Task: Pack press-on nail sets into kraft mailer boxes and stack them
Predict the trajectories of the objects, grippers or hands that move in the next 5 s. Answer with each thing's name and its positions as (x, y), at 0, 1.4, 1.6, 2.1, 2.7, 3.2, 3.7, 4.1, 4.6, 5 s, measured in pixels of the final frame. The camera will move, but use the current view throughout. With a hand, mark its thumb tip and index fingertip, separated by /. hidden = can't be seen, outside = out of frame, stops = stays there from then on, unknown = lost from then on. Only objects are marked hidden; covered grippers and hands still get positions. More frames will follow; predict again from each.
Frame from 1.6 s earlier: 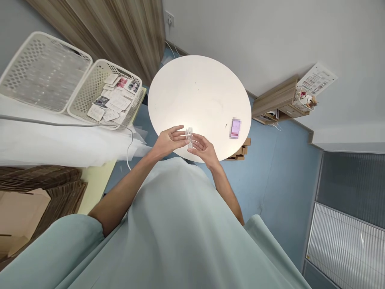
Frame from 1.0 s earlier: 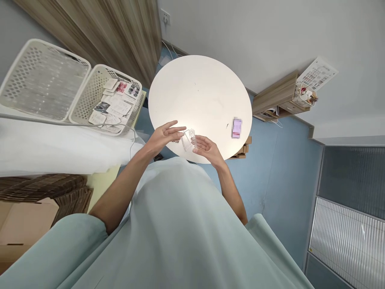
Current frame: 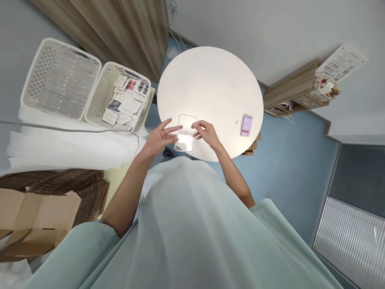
clear plastic hinged case: (186, 133) (185, 134) (198, 134) (211, 137) (210, 140) (207, 147) (202, 150) (205, 147) (203, 147) (189, 142)
card of brown press-on nails: hidden (206, 128) (210, 129) (215, 140) (211, 150) (206, 157) (202, 152) (206, 148) (203, 146) (189, 143)
left hand: (180, 139)/(172, 118) (181, 140)/(175, 122) (192, 140)/(187, 121) (203, 142)/(198, 122) (202, 143)/(197, 125) (199, 149)/(197, 132) (195, 141)/(193, 129) (197, 140)/(196, 126) (195, 138)/(193, 127) (187, 146)/(182, 137)
right hand: (192, 121)/(193, 128) (212, 128)/(214, 127) (214, 128)/(217, 126) (214, 137)/(213, 134) (211, 144)/(209, 143) (215, 126)/(212, 129) (213, 143)/(210, 140) (208, 154)/(214, 149) (206, 152)/(206, 155) (194, 147)/(197, 151)

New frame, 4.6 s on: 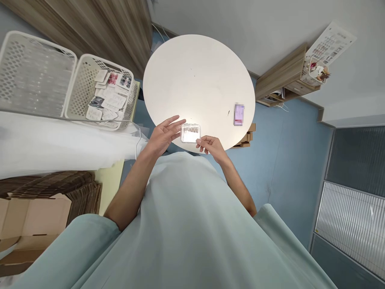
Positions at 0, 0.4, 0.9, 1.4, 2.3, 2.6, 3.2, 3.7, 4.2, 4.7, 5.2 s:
clear plastic hinged case: (191, 133) (179, 131) (170, 128) stops
card of brown press-on nails: (191, 132) (179, 132) (170, 129) stops
white foam wrapping sheet: hidden hidden hidden hidden (66, 139) (66, 139) (61, 140) (53, 146) (105, 116) (176, 116) (205, 121)
left hand: (183, 126)/(181, 116) (176, 136)/(172, 128) (168, 131)/(162, 128) (169, 135)/(167, 130) (89, 151)/(75, 143) (92, 143)/(78, 134) (86, 145)/(92, 141) (121, 151)/(122, 150) (113, 118)/(116, 119) (185, 119)/(182, 119) (212, 131)/(210, 128)
right hand: (196, 139)/(198, 145) (184, 136)/(188, 142) (174, 132)/(176, 138) (176, 134)/(177, 137) (105, 149)/(112, 146) (103, 155)/(111, 151) (99, 152)/(108, 149) (86, 139)/(98, 136) (137, 125)/(144, 126) (194, 127)/(189, 134) (208, 133)/(206, 129)

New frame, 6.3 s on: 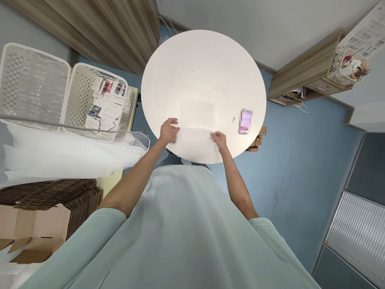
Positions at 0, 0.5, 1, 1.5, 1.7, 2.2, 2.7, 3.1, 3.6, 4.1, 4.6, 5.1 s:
clear plastic hinged case: (173, 139) (172, 139) (185, 141) (191, 145) (190, 145) (185, 145) (188, 146) (190, 146) (189, 146) hidden hidden hidden
card of brown press-on nails: (173, 140) (173, 139) (186, 141) (191, 145) (191, 145) (185, 145) (188, 146) (190, 146) (189, 146) hidden hidden hidden
white foam wrapping sheet: (196, 131) (196, 131) (197, 131) (197, 131) (198, 131) (192, 127) (190, 127) (191, 129) (191, 127) (191, 131) (190, 130) (187, 131)
left hand: (178, 128)/(177, 120) (170, 144)/(175, 134) (184, 147)/(185, 136) (190, 150)/(192, 140) (191, 150)/(192, 140) (183, 142)/(185, 137) (182, 143)/(184, 143) (184, 142)/(184, 144) (182, 142)/(181, 142) (193, 153)/(194, 142) (186, 154)/(193, 145) (189, 151)/(191, 142)
right hand: (210, 131)/(212, 135) (210, 129)/(212, 133) (213, 135)/(215, 133) (210, 147)/(211, 148) (208, 148)/(208, 150) (187, 148)/(187, 151) (184, 149)/(184, 151) (198, 145)/(198, 146) (193, 144)/(195, 146) (194, 144)/(196, 146) (199, 146)/(198, 146) (200, 150)/(193, 144)

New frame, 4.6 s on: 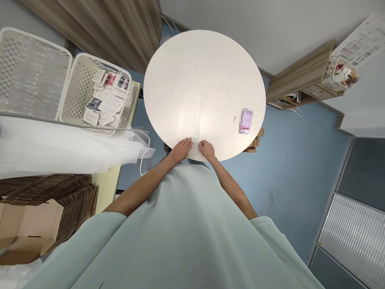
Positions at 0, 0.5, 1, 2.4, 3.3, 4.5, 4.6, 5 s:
white foam wrapping sheet: (191, 128) (189, 128) (189, 122) (191, 132) (191, 127) (191, 141) (191, 139) (191, 137)
left hand: (186, 152)/(193, 143) (189, 149)/(191, 140) (185, 138)/(184, 137) (187, 152)/(191, 142) (187, 132)/(181, 129) (188, 148)/(188, 145) (188, 144)/(185, 145) (186, 140)/(184, 141)
right hand: (200, 144)/(199, 144) (201, 148)/(194, 142) (196, 136)/(196, 136) (195, 151)/(194, 142) (197, 133)/(200, 129) (195, 148)/(195, 143) (196, 143)/(196, 140) (197, 136)/(198, 131)

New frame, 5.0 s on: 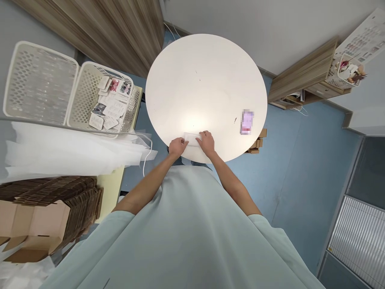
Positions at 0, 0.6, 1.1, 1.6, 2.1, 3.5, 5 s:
white foam wrapping sheet: (192, 139) (192, 142) (181, 133) (176, 133) stops
left hand: (188, 141)/(186, 142) (188, 145)/(185, 141) (171, 137)/(171, 132) (142, 128)/(143, 120) (123, 113)/(115, 100) (85, 216)/(70, 212) (18, 256)/(37, 236)
right hand: (198, 137)/(199, 133) (195, 147)/(197, 144) (178, 142)/(180, 139) (169, 135)/(172, 132) (144, 129)/(148, 127) (135, 198)/(140, 190) (72, 233)/(74, 232)

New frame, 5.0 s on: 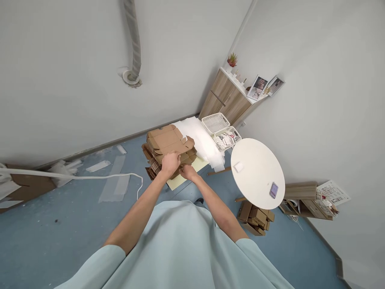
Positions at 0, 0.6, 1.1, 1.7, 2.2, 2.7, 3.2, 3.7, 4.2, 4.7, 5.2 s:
kraft cardboard mailer box: (171, 142) (224, 133) (258, 163) (255, 173) (252, 176) (252, 173) (252, 172) (252, 173) stops
left hand: (178, 157)/(182, 156) (218, 149)/(226, 148) (249, 172)/(257, 173) (245, 179)/(249, 183) (237, 179)/(239, 181) (241, 176)/(242, 180) (242, 175)/(244, 178) (244, 174)/(243, 168) (245, 173)/(246, 172) (243, 173)/(241, 172) (245, 176)/(243, 174)
right hand: (178, 170)/(179, 170) (249, 153)/(249, 150) (274, 178)/(271, 178) (263, 189)/(261, 190) (262, 190)/(260, 190) (256, 179)/(255, 178) (252, 179)/(254, 174) (250, 185)/(256, 177) (251, 186)/(256, 178) stops

